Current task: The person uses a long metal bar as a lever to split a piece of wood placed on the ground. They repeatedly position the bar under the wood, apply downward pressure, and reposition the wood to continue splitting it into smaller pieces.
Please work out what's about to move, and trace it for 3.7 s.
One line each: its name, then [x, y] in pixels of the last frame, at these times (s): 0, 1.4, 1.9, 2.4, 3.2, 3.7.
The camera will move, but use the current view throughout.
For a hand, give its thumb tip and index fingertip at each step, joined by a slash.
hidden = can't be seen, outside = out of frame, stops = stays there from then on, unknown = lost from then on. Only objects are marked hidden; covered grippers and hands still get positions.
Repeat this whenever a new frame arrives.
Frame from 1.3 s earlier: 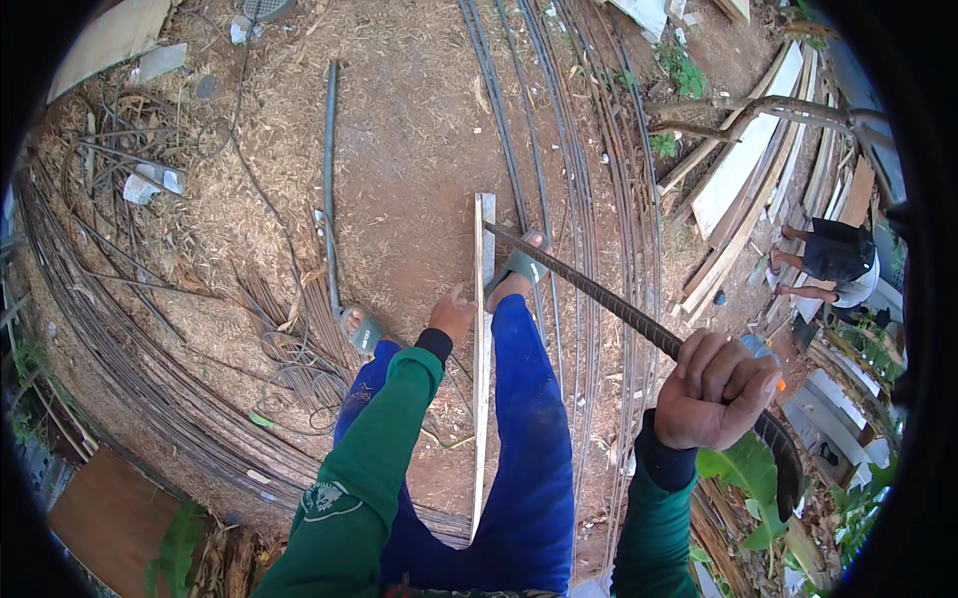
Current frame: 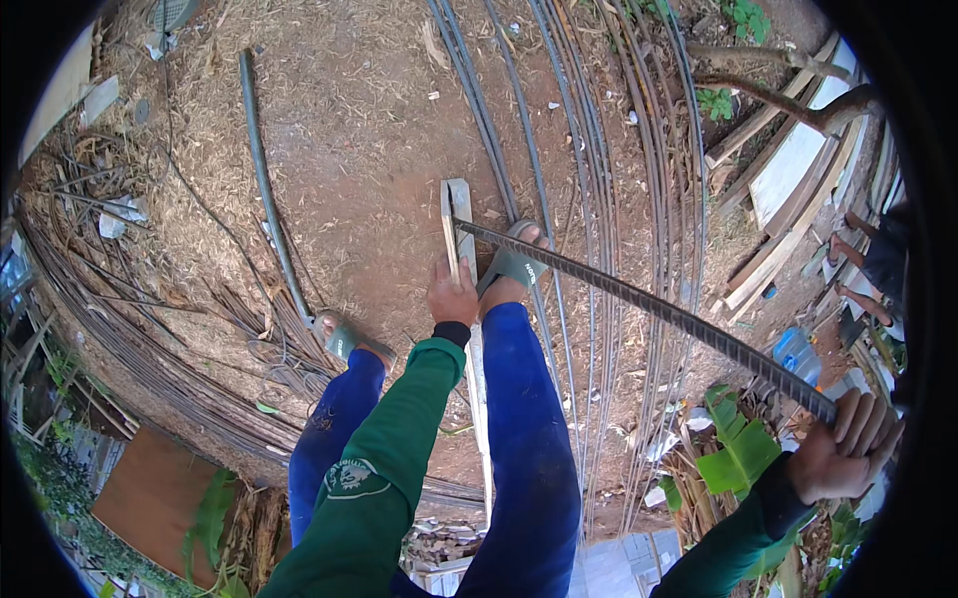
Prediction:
long ribbed metal crowbar with hooked end: [659, 308] hidden [522, 586] [507, 562] [666, 266] [640, 248]
long wood piece of two joined planks: [470, 321] [454, 333] [454, 333] [454, 333] [476, 326] [476, 299]
left hand: [463, 260]/[446, 253] [317, 360]/[287, 334] [558, 511]/[562, 497] [557, 457]/[550, 447] [490, 259]/[458, 237] [468, 263]/[460, 246]

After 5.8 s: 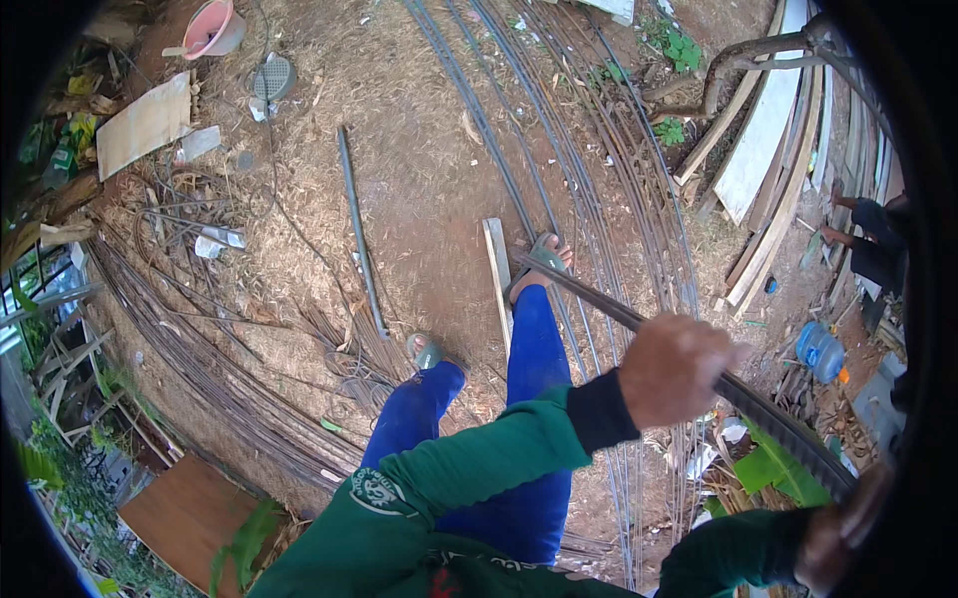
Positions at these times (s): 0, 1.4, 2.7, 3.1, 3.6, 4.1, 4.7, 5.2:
long ribbed metal crowbar with hooked end: [659, 336] [545, 248] [638, 374] [565, 369] [576, 362] [635, 310] [618, 276] [602, 323]
long wood piece of two joined planks: [504, 306] [493, 336] [502, 315] stops
left hand: [703, 355]/[696, 357] [494, 304]/[487, 310] [661, 348]/[643, 348] [572, 361]/[571, 348] [597, 348]/[582, 345] [527, 284]/[492, 276] [483, 270]/[476, 285] [566, 296]/[550, 286]

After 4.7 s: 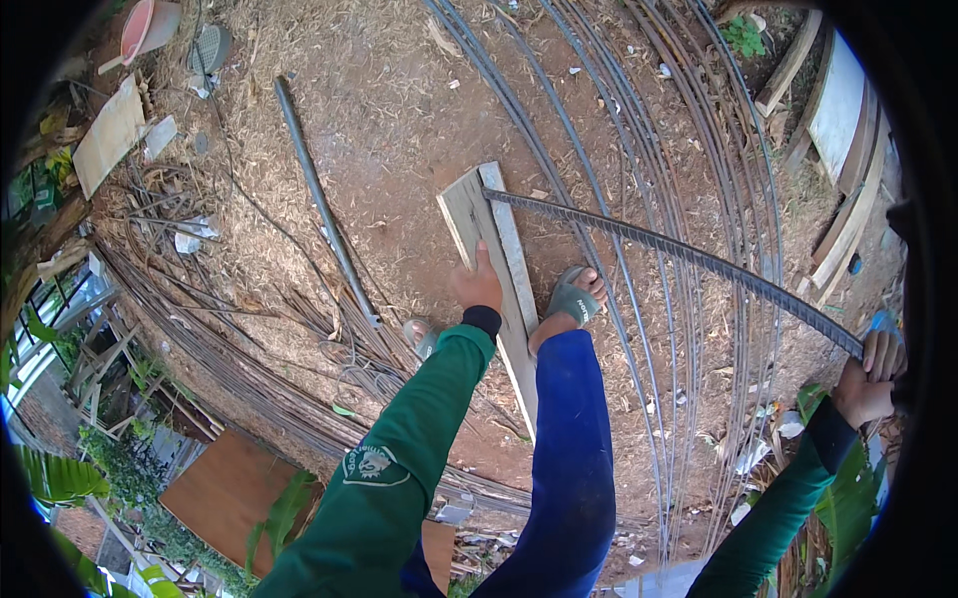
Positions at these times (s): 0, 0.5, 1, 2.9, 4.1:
long ribbed metal crowbar with hooked end: [689, 254] [646, 463] [707, 578] hidden [689, 527]
long wood piece of two joined planks: [506, 292] [504, 308] [504, 308] [493, 294] [410, 421]
left hand: [482, 241]/[477, 260] [600, 310]/[568, 295] [704, 551]/[672, 536] [478, 253]/[460, 287] [652, 492]/[665, 484]

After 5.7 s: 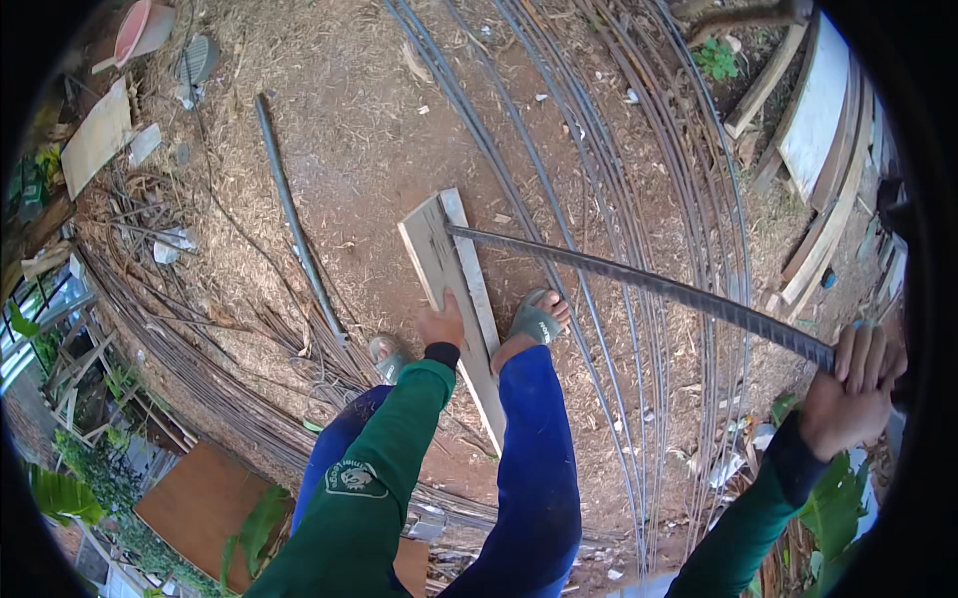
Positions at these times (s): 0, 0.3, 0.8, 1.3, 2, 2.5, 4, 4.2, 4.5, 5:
long ribbed metal crowbar with hooked end: [659, 284] [641, 254] [607, 406] outside [540, 423] [635, 342] outside outside [523, 518] outside
long wood piece of two joined planks: [470, 311] [459, 306] [461, 326] [461, 326] [472, 309] [467, 305] [424, 358] stops
left hand: [446, 288]/[436, 309] [437, 285]/[425, 308] [500, 310]/[431, 274] [631, 553]/[609, 534] [465, 280]/[443, 287] [460, 282]/[450, 288] outside/[607, 597] [575, 394]/[526, 392] [514, 337]/[440, 278] [600, 465]/[567, 447]
right hand: [902, 328]/[885, 363] [867, 298]/[856, 318] unknown

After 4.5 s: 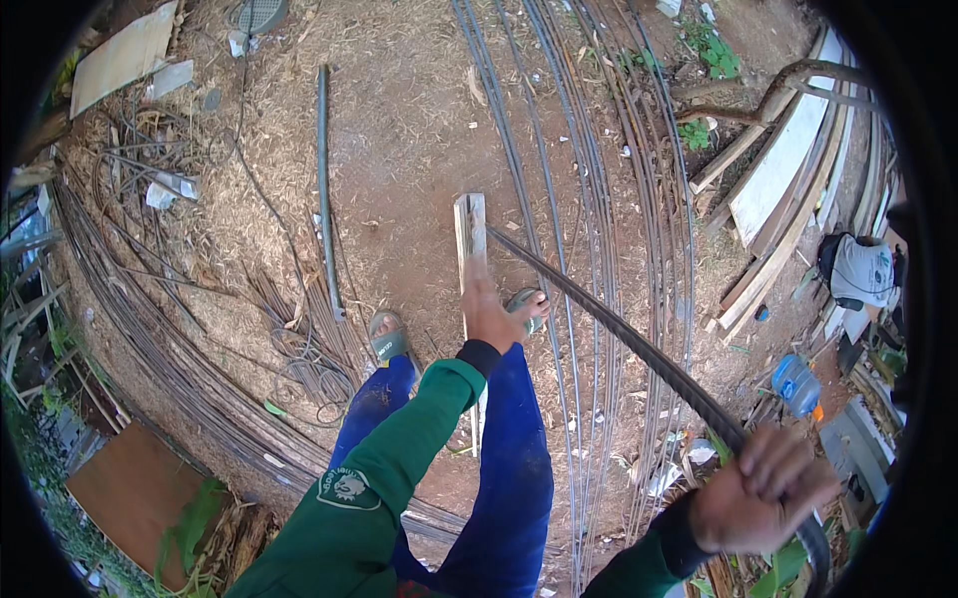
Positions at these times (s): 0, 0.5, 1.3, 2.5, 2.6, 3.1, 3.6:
long ribbed metal crowbar with hooked end: [641, 347] [655, 391] [620, 282] [609, 291] [603, 296] [594, 315] [621, 366]
left hand: [540, 309]/[495, 255] [654, 338]/[636, 329] [477, 234]/[464, 248] [458, 244]/[444, 258] [460, 242]/[447, 255] [503, 278]/[454, 230] [625, 345]/[593, 337]

